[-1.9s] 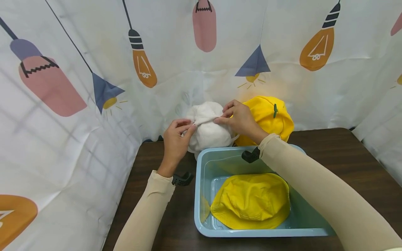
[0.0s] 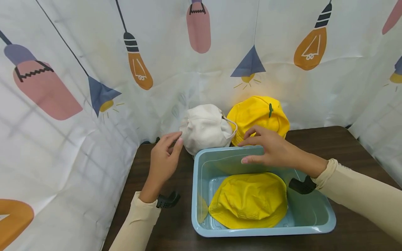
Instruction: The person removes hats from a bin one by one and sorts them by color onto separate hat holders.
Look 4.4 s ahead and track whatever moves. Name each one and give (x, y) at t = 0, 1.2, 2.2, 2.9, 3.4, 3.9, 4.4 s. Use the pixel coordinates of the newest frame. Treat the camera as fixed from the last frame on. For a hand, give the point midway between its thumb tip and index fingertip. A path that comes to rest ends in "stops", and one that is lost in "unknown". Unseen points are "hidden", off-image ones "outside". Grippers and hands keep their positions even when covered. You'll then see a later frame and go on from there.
plain yellow bucket hat: (249, 200) (249, 200) (249, 201) (249, 200) (251, 198) (251, 189) (252, 178)
left hand: (175, 137) (190, 172) (191, 172) unknown
right hand: (236, 155) (245, 194) (248, 196) (248, 189) (252, 181) (257, 168) (263, 157)

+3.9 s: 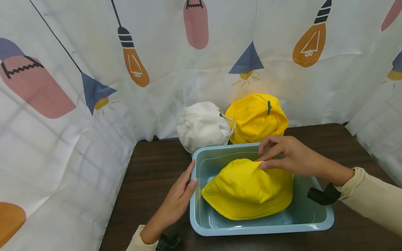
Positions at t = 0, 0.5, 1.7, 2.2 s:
plain yellow bucket hat: (250, 188) (251, 177) (287, 107) (295, 79)
right hand: (255, 167) (262, 155) (313, 66) (325, 32)

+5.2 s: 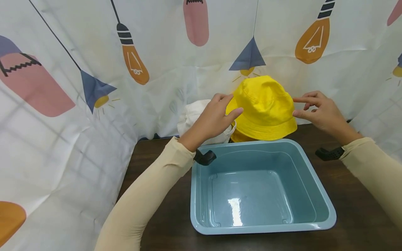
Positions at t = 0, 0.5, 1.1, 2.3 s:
left hand: (232, 102) (241, 93) (248, 99) (234, 125)
right hand: (290, 106) (286, 112) (282, 110) (283, 132)

